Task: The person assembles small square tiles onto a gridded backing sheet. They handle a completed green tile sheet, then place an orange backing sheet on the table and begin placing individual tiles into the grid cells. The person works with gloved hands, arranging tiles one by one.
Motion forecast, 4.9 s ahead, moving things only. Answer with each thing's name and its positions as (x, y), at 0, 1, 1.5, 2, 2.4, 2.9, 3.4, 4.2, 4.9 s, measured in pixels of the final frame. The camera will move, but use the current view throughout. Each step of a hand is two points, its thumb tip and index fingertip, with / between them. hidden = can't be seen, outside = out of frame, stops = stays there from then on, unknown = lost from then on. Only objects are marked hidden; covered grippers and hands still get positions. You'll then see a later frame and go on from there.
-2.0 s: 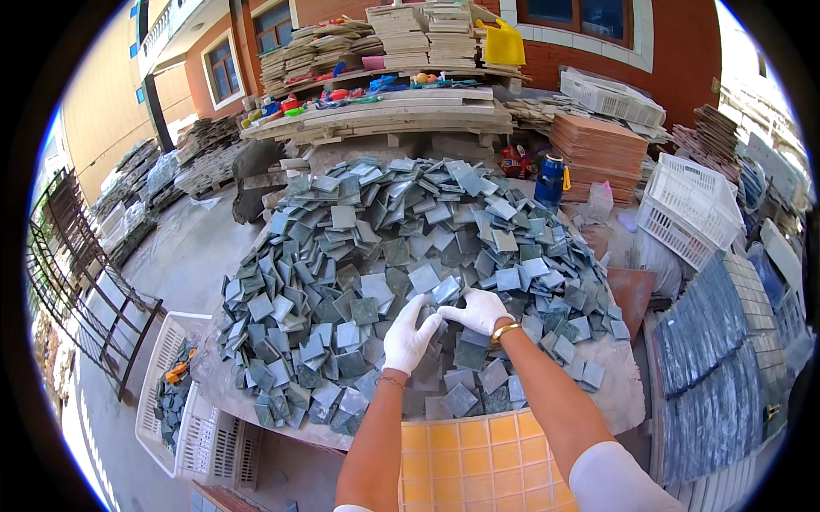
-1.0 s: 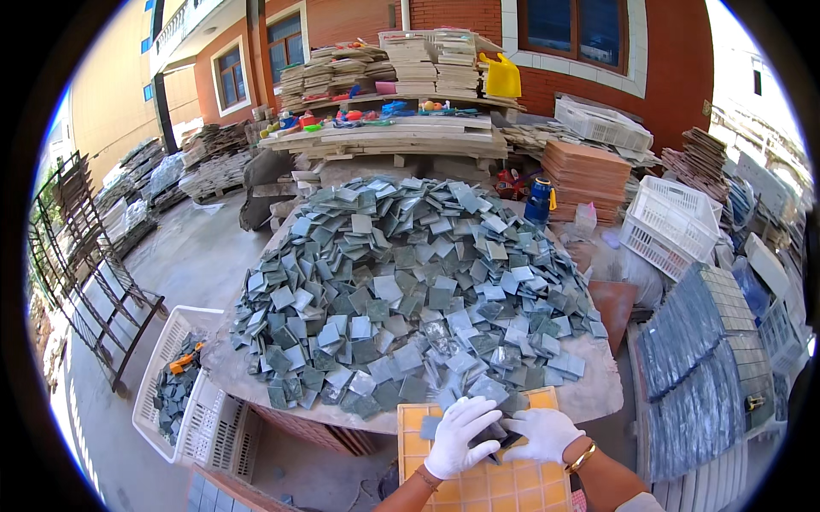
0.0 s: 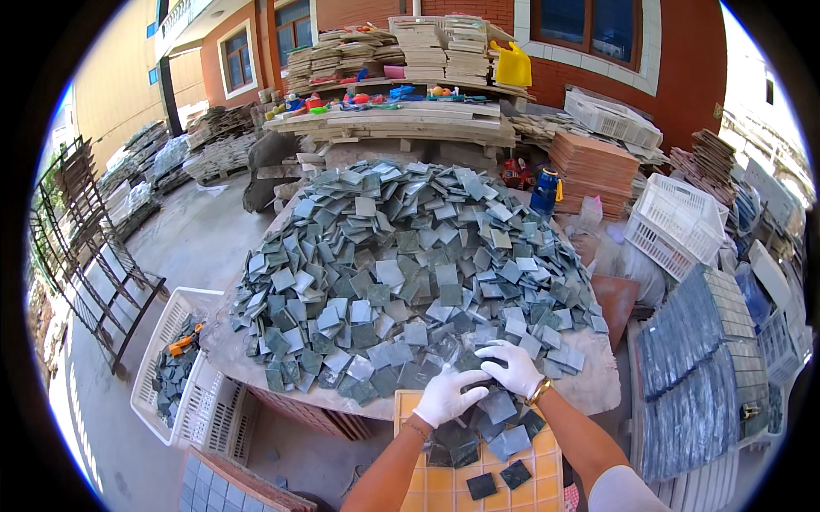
dark square tile: (515, 475) (515, 475) (515, 475) (532, 495) (536, 497) (552, 495) outside (548, 511) hidden
dark gray square tile: hidden hidden hidden (458, 488) (458, 488) (458, 488) (458, 488) (458, 488) outside
left hand: (482, 391)/(484, 376) (461, 450)/(437, 415) (466, 468)/(459, 455) (431, 460)/(428, 458) (427, 499)/(425, 477) (230, 411)/(233, 398) (437, 503)/(441, 490) (453, 434)/(459, 403) outside/(408, 511)
right hand: (483, 366)/(478, 353) (448, 364)/(448, 338) (532, 420)/(531, 404) (521, 510)/(531, 478) (530, 509)/(537, 480) (544, 507)/(554, 482) outside/(550, 499) outside/(555, 492) (502, 501)/(505, 478)

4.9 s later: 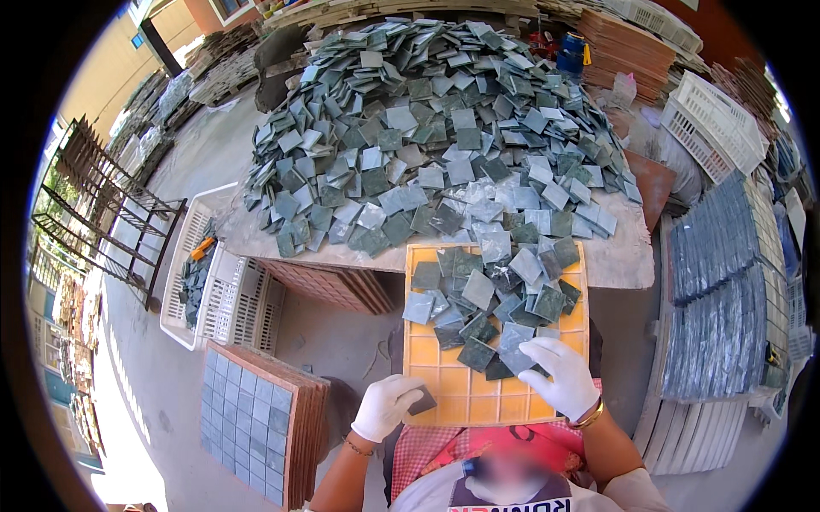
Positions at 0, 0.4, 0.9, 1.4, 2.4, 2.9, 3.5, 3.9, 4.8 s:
green square tile: (475, 356) (475, 356) (475, 353) (451, 410) hidden hidden hidden (455, 411) (455, 411)
dark green square tile: (540, 369) (540, 369) (540, 369) (540, 369) (540, 369) (540, 369) (540, 369) (571, 376) (540, 408)
left hand: (416, 395)/(420, 386) (428, 421)/(427, 391) (423, 422)/(419, 393) (420, 416)/(417, 400) (484, 386)/(480, 354) (470, 427)/(465, 398) (478, 425)/(471, 389) (502, 422)/(505, 398) (526, 390)/(515, 357)
right hand: (521, 378)/(525, 348) (525, 381)/(528, 356) (481, 366)/(483, 338) (457, 412)/(458, 399) (515, 417)/(521, 389) (511, 426)/(508, 411) (492, 393)/(493, 380) (573, 369)/(565, 360) (543, 372)/(552, 349)

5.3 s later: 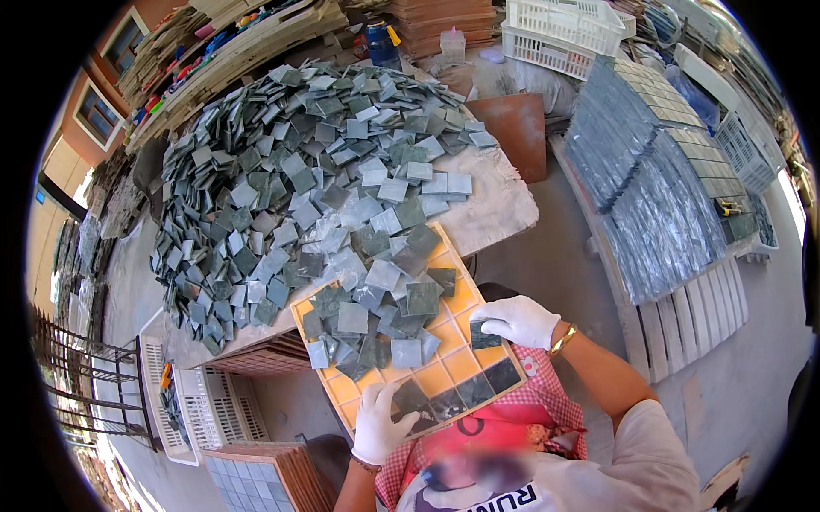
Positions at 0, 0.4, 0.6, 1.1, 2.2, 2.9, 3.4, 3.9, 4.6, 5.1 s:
dark green square tile: (484, 333) (489, 351) stops
green square tile: hidden hidden hidden hidden hidden hidden hidden (365, 363) (359, 365) (344, 387)
left hand: (416, 415)/(399, 386) (450, 398)/(438, 367) (462, 388)/(450, 359) (422, 362)/(392, 337) (407, 409)/(388, 378) (385, 399)/(379, 385) (399, 427)/(379, 408) (347, 420)/(339, 414) (368, 412)/(350, 391) (355, 419)/(334, 402)
right hand: (485, 329)/(474, 322) (492, 352)/(486, 339) (495, 355)/(486, 333) (437, 319)/(430, 282) (454, 384)/(441, 361) (412, 371)/(408, 360) (414, 388)/(407, 364) (388, 360)/(392, 349) (372, 371)/(357, 353) (350, 382)/(343, 372)

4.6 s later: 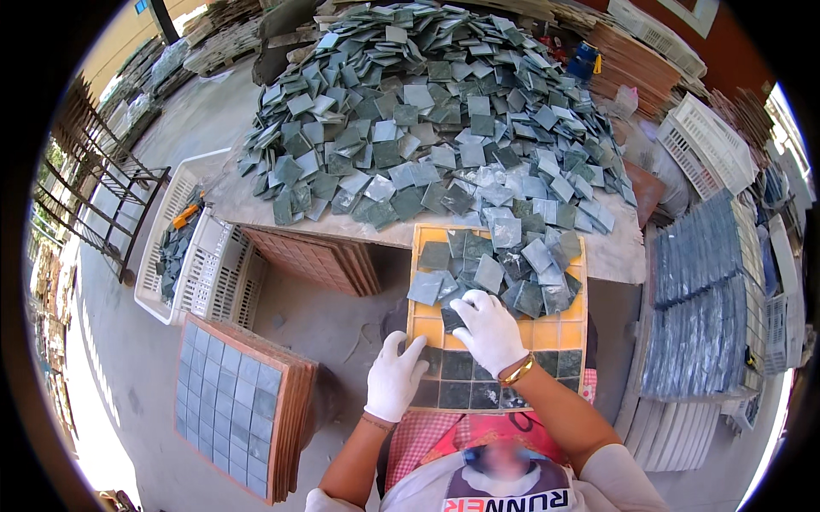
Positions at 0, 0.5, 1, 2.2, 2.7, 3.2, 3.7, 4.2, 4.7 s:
green square tile: (455, 317) (427, 331) stops
left hand: (422, 366)/(421, 337) (404, 367)/(394, 340) (422, 317)/(410, 274) (449, 353)/(446, 324) (447, 349)/(446, 322) (447, 382)/(446, 354) (452, 353)/(450, 323) (445, 350)/(443, 319) (446, 371)/(447, 336)
right hand: (458, 330)/(458, 306) (430, 328)/(428, 316) (485, 294)/(489, 259) (491, 354)/(491, 343) (520, 326)/(528, 293) (521, 323)/(531, 291) (518, 358)/(514, 336) (542, 334)/(544, 320) (543, 350)/(548, 317)

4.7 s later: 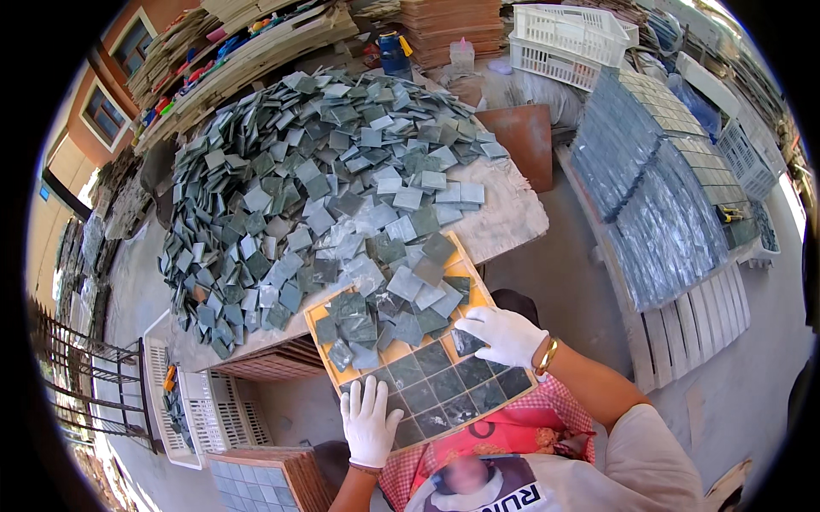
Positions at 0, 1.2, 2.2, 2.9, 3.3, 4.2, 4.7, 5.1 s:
left hand: (401, 411)/(383, 383) (441, 335)/(421, 302) (482, 391)/(461, 362) (392, 269)/(370, 242) (437, 348)/(434, 309) (373, 366)/(363, 350) (404, 357)/(393, 348) (406, 357)/(395, 348)
right hand: (476, 351)/(461, 321) (501, 343)/(484, 321) (494, 333)/(482, 313) (395, 248)/(388, 230) (429, 252)/(422, 240) (429, 360)/(414, 339) (432, 328)/(421, 305) (428, 340)/(419, 305)

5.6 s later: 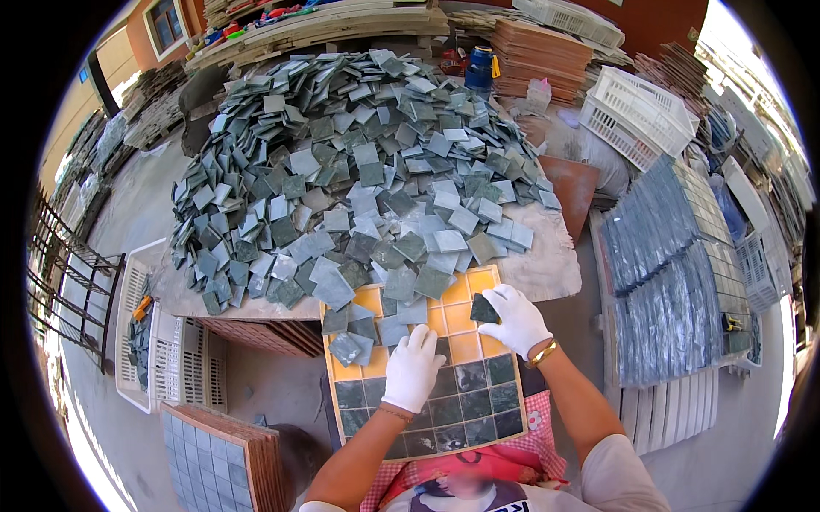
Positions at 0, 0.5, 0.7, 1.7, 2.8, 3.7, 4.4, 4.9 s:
dark green square tile: (484, 308) (467, 344) (455, 350) (465, 348) stops
dark green square tile: hidden hidden hidden hidden hidden hidden (460, 284) (483, 314)
left hand: (440, 361)/(432, 333) (436, 370)/(432, 343) (441, 375)/(438, 350) (401, 311)/(396, 276) (462, 381)/(465, 354) (464, 365)/(460, 356) (411, 309)/(395, 291) (449, 315)/(435, 286)
right hand: (482, 324)/(486, 293) (462, 345)/(464, 333) (451, 356)/(450, 343) (492, 349)/(488, 328) (461, 324)/(461, 310) (463, 335)/(467, 331) (470, 280)/(466, 268) (488, 316)/(483, 303)

